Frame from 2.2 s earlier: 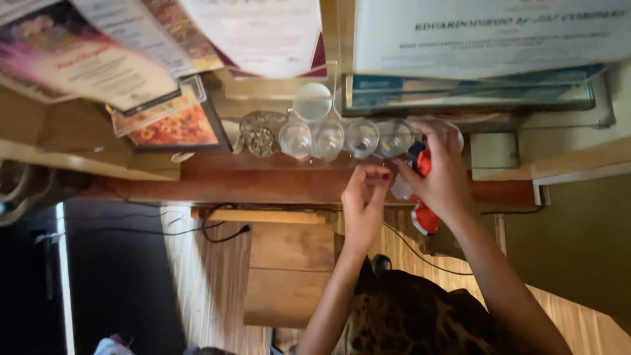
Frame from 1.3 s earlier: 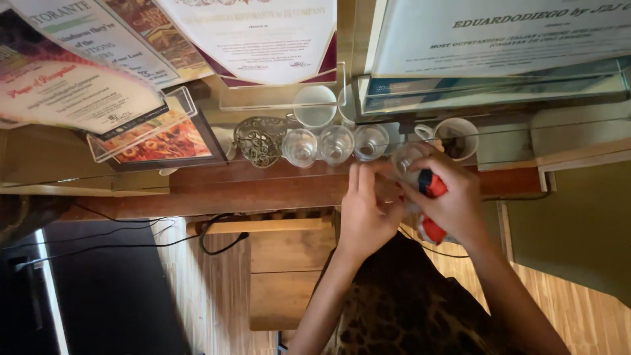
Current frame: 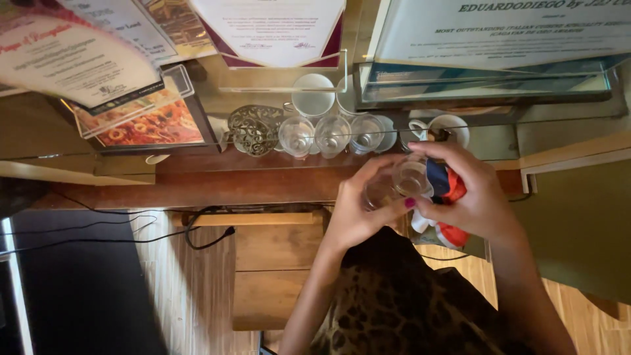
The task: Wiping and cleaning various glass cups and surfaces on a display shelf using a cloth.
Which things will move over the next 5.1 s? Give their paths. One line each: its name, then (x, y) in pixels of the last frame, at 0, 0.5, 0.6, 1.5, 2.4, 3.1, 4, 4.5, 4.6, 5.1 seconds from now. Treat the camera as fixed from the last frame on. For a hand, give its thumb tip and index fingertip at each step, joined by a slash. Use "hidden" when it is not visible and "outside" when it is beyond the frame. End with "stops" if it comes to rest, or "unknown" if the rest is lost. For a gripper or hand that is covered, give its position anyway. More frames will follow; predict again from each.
orange, navy and white cloth: (447, 202) (453, 203) (456, 206) (436, 226) (454, 190) (416, 183) (424, 193) (450, 207) (446, 204) (455, 212)
clear shot glass: (410, 178) (416, 179) (419, 177) (443, 187) (417, 182) (390, 180) (396, 186) (412, 187) (413, 188) (426, 190)
shot glass with blue stripes: (383, 192) (394, 192) (396, 190) (417, 195) (395, 195) hidden hidden (397, 199) (397, 199) (414, 199)
left hand: (408, 204)/(403, 158) (421, 203)/(414, 162) (424, 201)/(417, 163) (443, 211)/(436, 169) (420, 208)/(411, 168) (406, 193)/(390, 165) (405, 202)/(389, 173) (421, 207)/(405, 176) (425, 208)/(408, 173) (435, 207)/(424, 175)
right hand: (416, 199)/(416, 148) (424, 207)/(423, 150) (427, 204)/(428, 151) (475, 163)/(458, 161) (442, 200)/(459, 163) (425, 189)/(414, 159) (437, 188)/(433, 171) (460, 184)/(458, 169) (436, 197)/(428, 175) (443, 202)/(449, 183)

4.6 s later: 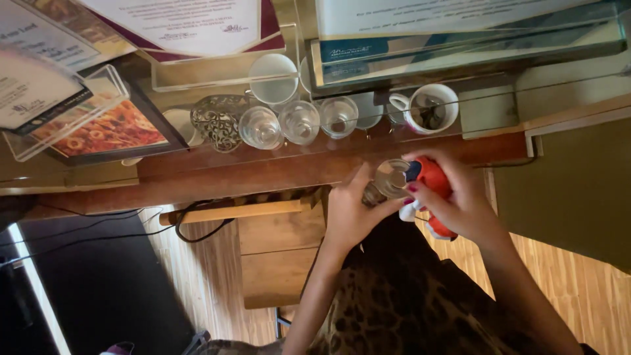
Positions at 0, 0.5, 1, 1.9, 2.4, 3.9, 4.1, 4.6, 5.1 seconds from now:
orange, navy and white cloth: (430, 191) (443, 196) (469, 180) (437, 164) (425, 201) (401, 162) (389, 188) (428, 160) (411, 186)
clear shot glass: (392, 177) (409, 176) (438, 165) (407, 141) stops
shot glass with blue stripes: (375, 192) (396, 188) (427, 176) (392, 171) hidden (366, 179) (355, 185) (384, 200) (370, 199)
left hand: (406, 200)/(385, 163) (420, 195)/(405, 161) (446, 180)/(432, 156) (409, 165)/(392, 158) (397, 177)/(407, 172) (373, 175)/(369, 148) (380, 182)/(354, 145) (408, 204)/(387, 179) (375, 202)/(379, 182)
right hand: (418, 185)/(411, 160) (430, 187)/(437, 164) (457, 167)/(465, 153) (424, 149)/(434, 137) (424, 208)/(416, 179) (396, 173)/(400, 142) (387, 204)/(401, 167) (435, 178)/(441, 154) (401, 220)/(405, 188)

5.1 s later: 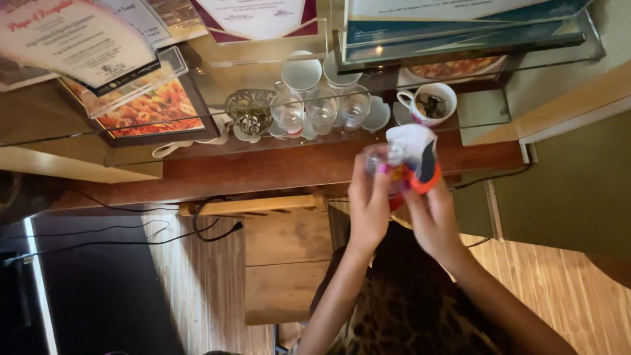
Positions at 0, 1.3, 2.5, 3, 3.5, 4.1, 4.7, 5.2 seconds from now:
orange, navy and white cloth: (415, 158) (437, 173) (404, 160) (407, 159) (378, 126) (374, 125) (411, 146) (432, 167)
shot glass with blue stripes: (381, 163) (370, 165) (389, 140) stops
shot glass with yellow label: (353, 104) (353, 104) (353, 104) (353, 104) (355, 97) (362, 110) (398, 125) (411, 143)
shot glass with Korean flag: (351, 113) (351, 113) (351, 113) (351, 113) (353, 101) (354, 109) (365, 107) (365, 107)
left hand: (385, 164)/(388, 150) (388, 174)/(370, 145) (389, 159)/(382, 145) (389, 158)/(383, 146) (351, 131)/(342, 106) (357, 129)/(331, 91) (382, 138)/(372, 103) (407, 159)/(404, 110)
right hand: (407, 189)/(410, 160) (446, 177)/(442, 167) (409, 161)/(401, 139) (412, 163)/(407, 140) (383, 128)/(371, 100) (378, 130)/(369, 109) (413, 147)/(406, 123) (425, 172)/(419, 145)

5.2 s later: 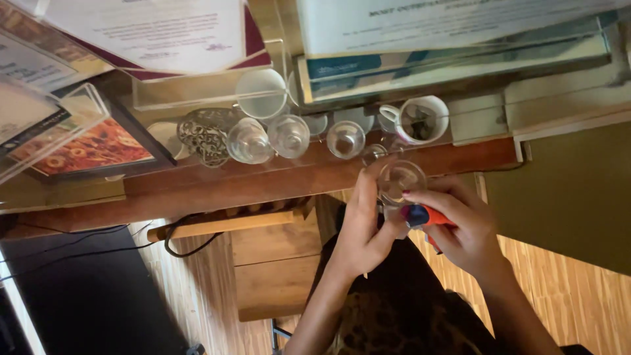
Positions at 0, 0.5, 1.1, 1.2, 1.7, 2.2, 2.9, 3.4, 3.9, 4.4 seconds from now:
orange, navy and white cloth: (426, 217) (442, 202) (381, 208) (382, 206) (369, 209) (408, 193) (388, 205) (380, 193) (407, 208) (376, 199)
shot glass with yellow label: (401, 183) (390, 208) (360, 216) (361, 216) (358, 215) (380, 220) (358, 203) (350, 193) (360, 201) (353, 184)
left hand: (397, 217)/(392, 158) (393, 225)/(382, 187) (348, 223)/(357, 200) (347, 220)/(358, 198) (382, 234)/(354, 190) (398, 244)/(363, 200) (378, 220)/(346, 175) (362, 207)/(329, 186) (378, 216)/(346, 187) (358, 196)/(343, 172)
right hand: (418, 218)/(411, 192) (451, 180)/(461, 166) (393, 194)/(387, 171) (393, 186)/(390, 167) (374, 226)/(371, 187) (422, 193)/(424, 165) (395, 216)/(399, 187) (391, 209)/(398, 191) (422, 188)/(422, 163) (362, 190)/(365, 177)

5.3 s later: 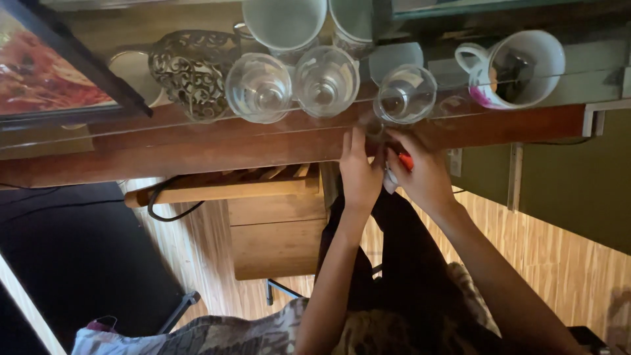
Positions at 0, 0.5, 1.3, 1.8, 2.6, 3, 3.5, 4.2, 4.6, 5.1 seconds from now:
orange, navy and white cloth: (397, 168) (411, 177) (422, 171) (443, 202) (459, 234) (458, 201) (428, 218) (418, 222) (418, 199) (420, 201)
shot glass with Korean flag: (405, 95) (405, 95) (400, 111) (402, 165) (411, 206) (428, 227) (394, 199) (388, 191) (405, 219) (405, 208)
left hand: (382, 146)/(365, 123) (385, 165)/(380, 150) (391, 168)/(370, 143) (409, 191)/(384, 135) (408, 211)/(407, 191) (419, 225)/(426, 190) (381, 201)/(382, 172) (391, 211)/(393, 176) (396, 229)/(408, 205) (399, 222)/(383, 200)
right hand: (388, 153)/(390, 131) (399, 162)/(399, 145) (407, 151)/(408, 129) (426, 200)/(428, 171) (456, 231)/(454, 184) (485, 184)/(457, 149) (436, 225)/(439, 189) (422, 235)/(419, 210) (431, 180)/(419, 168) (451, 187)/(432, 163)

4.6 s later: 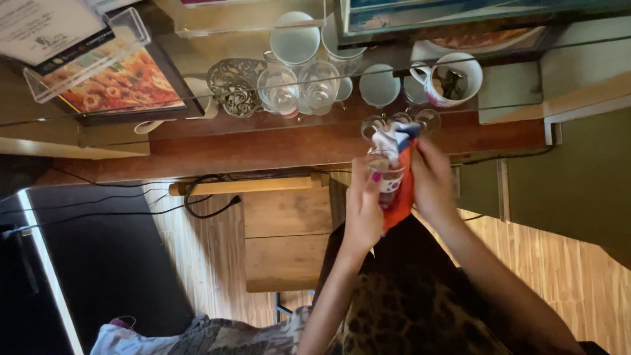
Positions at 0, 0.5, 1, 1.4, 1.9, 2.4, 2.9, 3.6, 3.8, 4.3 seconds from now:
orange, navy and white cloth: (398, 168) (399, 167) (374, 159) (383, 171) (365, 142) (363, 143) (358, 147) (360, 155) (358, 156) (379, 165)
shot glass with Korean flag: (385, 177) (385, 167) (358, 170) (354, 161) (353, 140) (350, 126) stops
left hand: (374, 172)/(385, 161) (376, 168)/(365, 155) (351, 162)/(351, 149) (338, 155)/(343, 150) (341, 131)/(340, 135) (335, 125)/(336, 119) (339, 133)/(329, 118) (338, 140)/(334, 126) (340, 141)/(334, 128) (364, 165)/(363, 154)
right hand: (407, 151)/(399, 144) (421, 153)/(407, 137) (393, 173)/(388, 155) (388, 151)/(376, 136) (354, 133)/(355, 121) (353, 138)/(350, 123) (348, 143)/(343, 123) (349, 148)/(346, 130) (349, 149)/(344, 131) (368, 152)/(366, 139)

